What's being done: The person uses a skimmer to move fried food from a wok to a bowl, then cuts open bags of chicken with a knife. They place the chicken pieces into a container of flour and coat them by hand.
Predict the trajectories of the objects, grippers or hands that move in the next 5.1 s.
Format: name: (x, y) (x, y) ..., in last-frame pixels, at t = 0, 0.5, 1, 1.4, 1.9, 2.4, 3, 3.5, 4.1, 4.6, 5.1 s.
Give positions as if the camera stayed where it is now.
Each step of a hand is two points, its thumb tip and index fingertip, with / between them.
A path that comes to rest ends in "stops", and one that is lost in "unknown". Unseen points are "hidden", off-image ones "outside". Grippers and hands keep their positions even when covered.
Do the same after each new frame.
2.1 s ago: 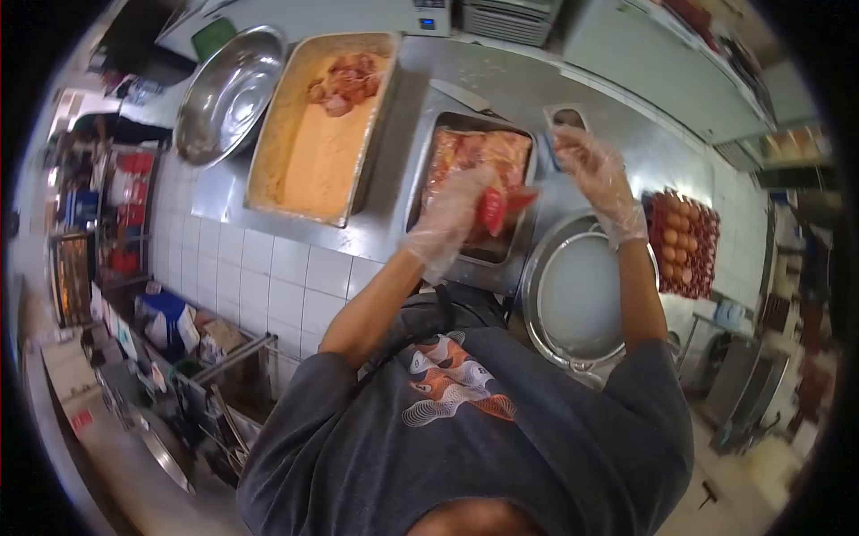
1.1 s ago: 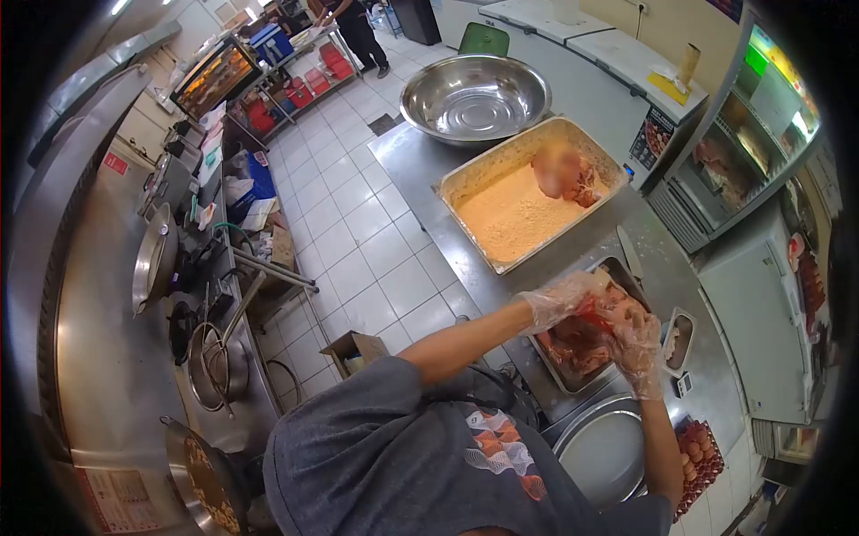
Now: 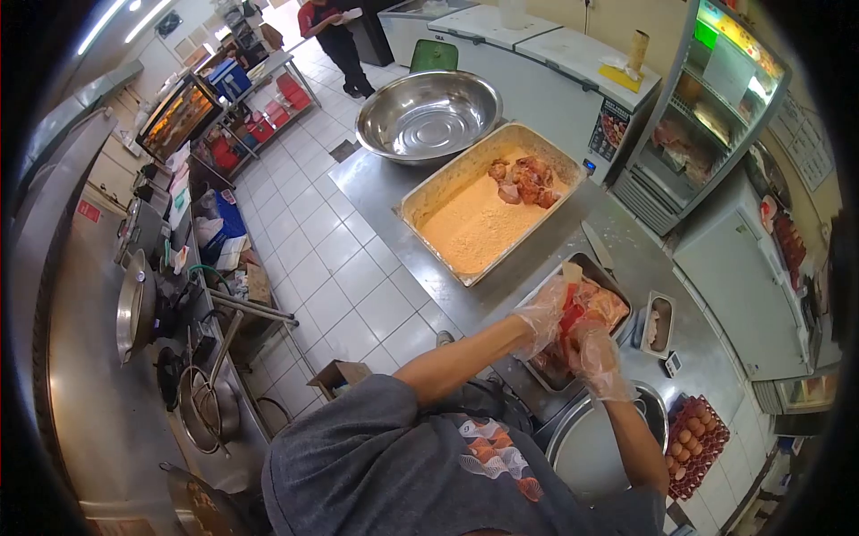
clear plastic chicken bag with red print: (574, 322) (575, 322) (567, 308) (561, 318) (556, 318) (562, 310) (571, 335) (569, 323) (558, 313) (552, 319) (557, 314)
handful of raw chicken pieces: hidden hidden (594, 327) (551, 196) (536, 183) (541, 194) (541, 194) (541, 194) (541, 194) hidden hidden
handful of raw chicken pieces: hidden hidden hidden hidden hidden hidden hidden hidden (613, 323) (559, 190) (550, 180)
left hand: (574, 276)/(582, 281) (571, 273)/(584, 283) (563, 258)/(565, 269) (548, 258)/(569, 271) (554, 258)/(566, 279) (568, 268)/(568, 288) (579, 276)/(576, 287) (576, 267)/(581, 292) (558, 253)/(570, 271) (545, 258)/(562, 277) (543, 257)/(556, 274)
right hand: (569, 340)/(575, 338) (577, 346)/(578, 346) (587, 315)/(586, 303) (550, 173)/(550, 175) (550, 148)/(541, 150) (580, 323)/(576, 319) (563, 354)/(571, 352) (563, 333)/(570, 334) (607, 290)/(603, 294) (553, 173)/(549, 171) (542, 148)/(530, 149)

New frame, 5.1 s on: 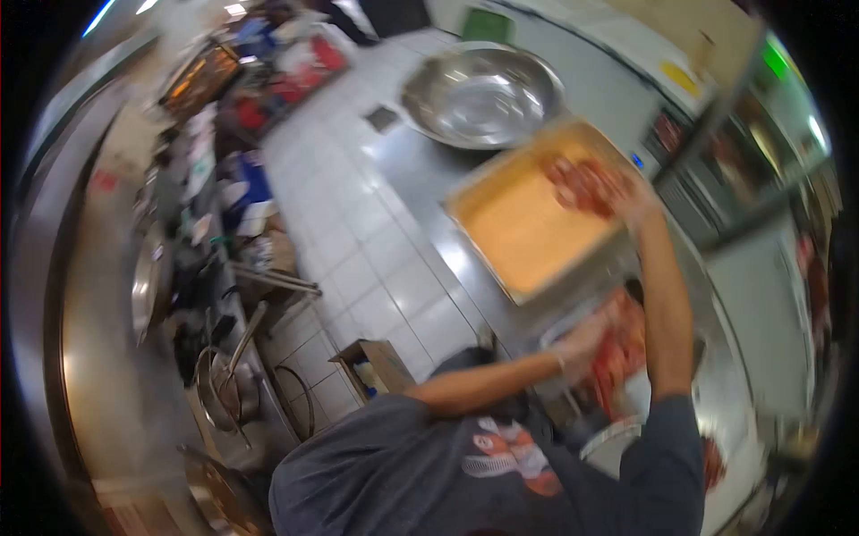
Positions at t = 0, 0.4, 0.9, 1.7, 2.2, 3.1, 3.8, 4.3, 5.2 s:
clear plastic chicken bag with red print: (611, 364) (611, 360) (629, 382) (633, 374) (626, 372) (607, 365) (618, 391) (622, 387) (616, 362)
handful of raw chicken pieces: hidden hidden hidden hidden (621, 382) (592, 179) (583, 191) stops
left hand: (610, 302)/(617, 319) (619, 307)/(627, 324) (641, 361)/(632, 349) (652, 338)/(648, 346) (648, 326)/(649, 345) (608, 307)/(610, 335) (645, 362)/(637, 375) (642, 362)/(634, 370) (623, 304)/(624, 328)
right hand: (618, 165)/(604, 162) (657, 345)/(651, 335) (606, 376)/(616, 362) (624, 376)/(617, 381) (616, 393)/(626, 371) (624, 172)/(615, 173) (589, 390)/(597, 381) (592, 382)/(605, 370) (649, 380)/(647, 347)

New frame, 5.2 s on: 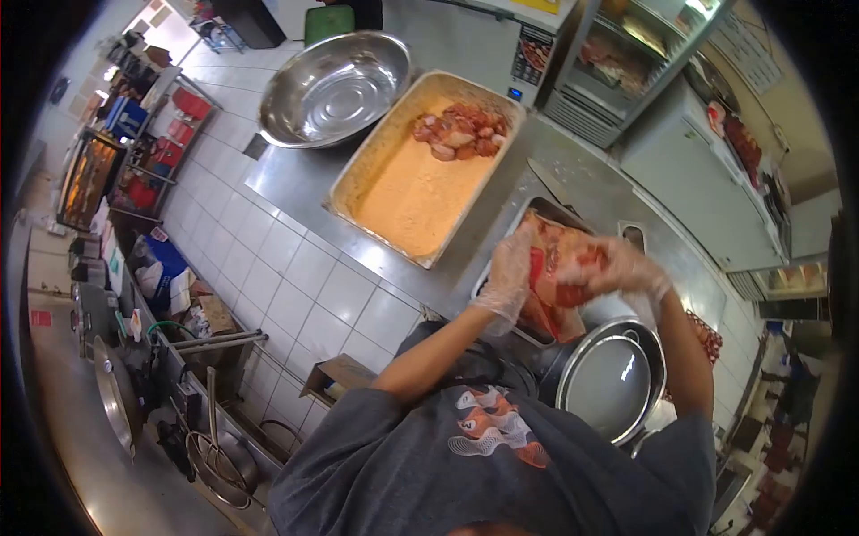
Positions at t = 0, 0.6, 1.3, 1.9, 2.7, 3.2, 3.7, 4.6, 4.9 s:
clear plastic chicken bag with red print: (544, 284) (531, 286) (549, 301) (560, 296) (569, 293) (566, 262) (567, 265) (505, 301) (355, 271)
handful of raw chicken pieces: (577, 275) (490, 114) (458, 173) stops
handful of raw chicken pieces: hidden hidden hidden hidden (544, 298) (590, 267) (614, 264) (488, 128) (461, 128)
left hand: (525, 225)/(538, 249) (515, 235)/(521, 261) (550, 256)/(554, 279) (569, 260)/(562, 278) (542, 263)/(539, 256) (542, 279)/(541, 252) (562, 284)/(567, 264) (474, 326)/(473, 310) (315, 291)/(307, 283)
right hand: (583, 288)/(567, 257) (473, 93)/(472, 93) (550, 321)/(544, 312) (537, 294)/(536, 286) (561, 280)/(555, 267) (574, 270)/(569, 248) (610, 287)/(605, 274) (471, 101)/(472, 109) (458, 113)/(464, 116)

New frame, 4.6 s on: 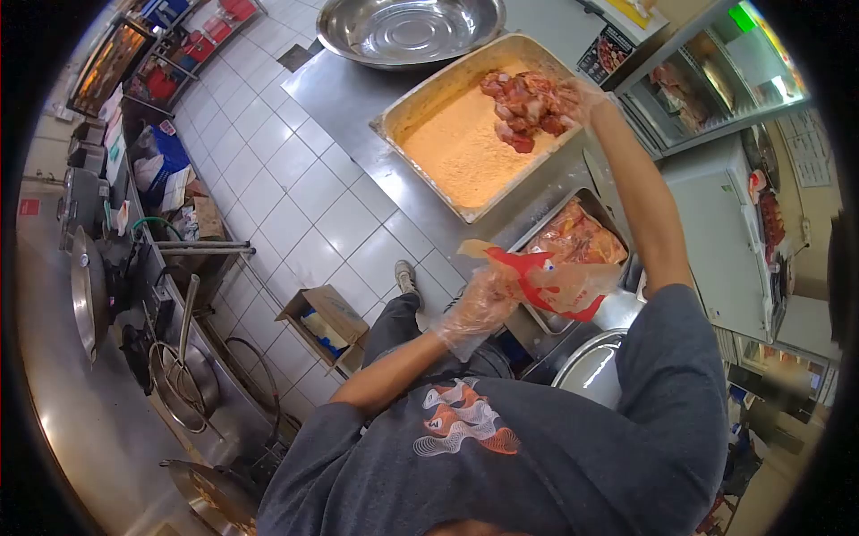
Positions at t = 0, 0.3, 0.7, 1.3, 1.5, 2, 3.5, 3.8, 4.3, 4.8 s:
clear plastic chicken bag with red print: (550, 281) (479, 226) (309, 60) (297, 22) (340, 27) hidden hidden (362, 47) stops
handful of raw chicken pieces: (564, 107) (538, 97) (538, 97) (538, 97) (538, 97) (538, 97) hidden hidden hidden hidden
left hand: (516, 297)/(521, 281) (374, 214)/(367, 202) (233, 52)/(234, 44) (283, 3)/(283, 0) (305, 13)/(302, 6) (305, 4)/(296, 8) (250, 142)/(245, 145) (228, 130)/(224, 133) (170, 135)/(149, 164) (144, 218)/(150, 217)
right hand: (563, 76)/(558, 83) (557, 83)/(556, 87) (483, 96)/(494, 98) (447, 53)/(466, 61) (429, 57)/(465, 64) (471, 78)/(472, 82) (427, 110)/(462, 93) (418, 103)/(467, 83) (395, 71)/(443, 42) (207, 57)/(232, 24)

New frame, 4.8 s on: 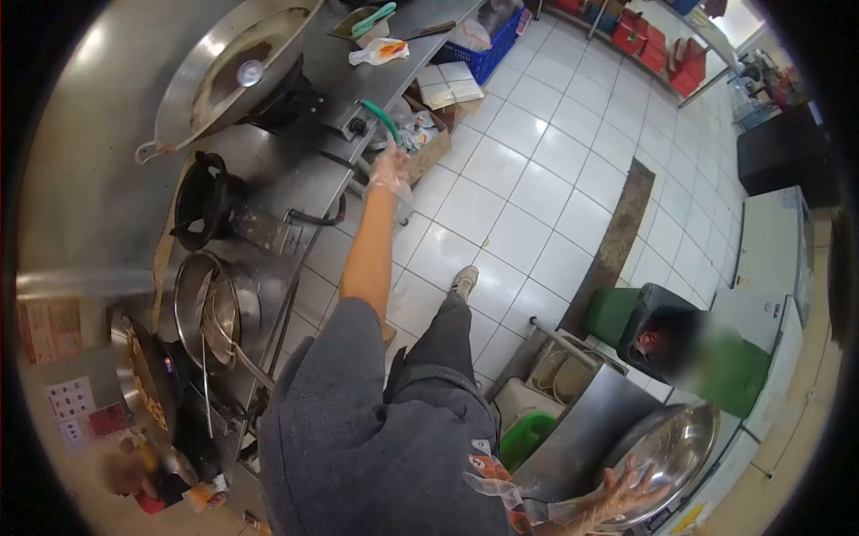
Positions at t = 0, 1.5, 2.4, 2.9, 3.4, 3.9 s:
black stove knob: (357, 127) (357, 129) (359, 129) (359, 128) (354, 135) (348, 145)
left hand: (388, 140)/(395, 151) (351, 137)/(357, 128) (354, 136)/(354, 128) (354, 136)/(356, 129) (348, 143)/(352, 135) (338, 147)/(344, 142)
right hand: (636, 470)/(667, 481) (629, 125)/(643, 132) (612, 101)/(624, 106) (609, 102)/(622, 108) (608, 101)/(621, 108) (611, 92)/(634, 101)

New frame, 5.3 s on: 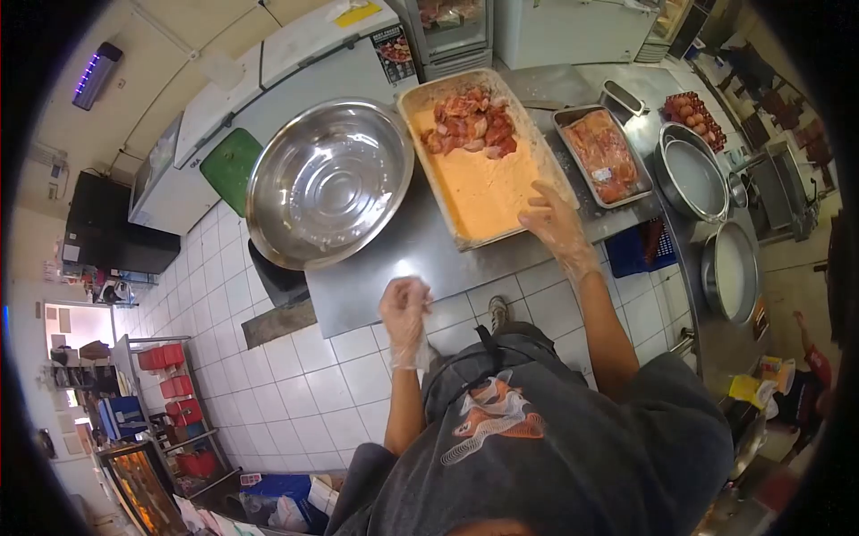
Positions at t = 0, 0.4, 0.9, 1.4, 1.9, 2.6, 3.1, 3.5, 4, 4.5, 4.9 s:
rectangular metal tray of seasoned flour: (485, 155) (491, 152) (491, 150) (481, 156) (479, 174) stops
left hand: (422, 285)/(417, 280) (495, 214)/(491, 205) (509, 215)/(497, 203) (510, 211)/(500, 204) (499, 178)/(464, 162) (490, 175)/(485, 195) (455, 105)/(435, 117) (461, 102)/(441, 125) (458, 137)/(461, 141) (465, 150)/(440, 159) (474, 163)/(443, 178)
right hand: (523, 212)/(536, 179) (521, 200)/(522, 172) (524, 211)/(522, 178) (528, 207)/(525, 174) (510, 181)/(520, 160) (503, 154)/(506, 175) (482, 99)/(475, 109) (493, 119)/(501, 136) (487, 106)/(479, 119) (502, 140)/(510, 149) (492, 164)/(497, 159)

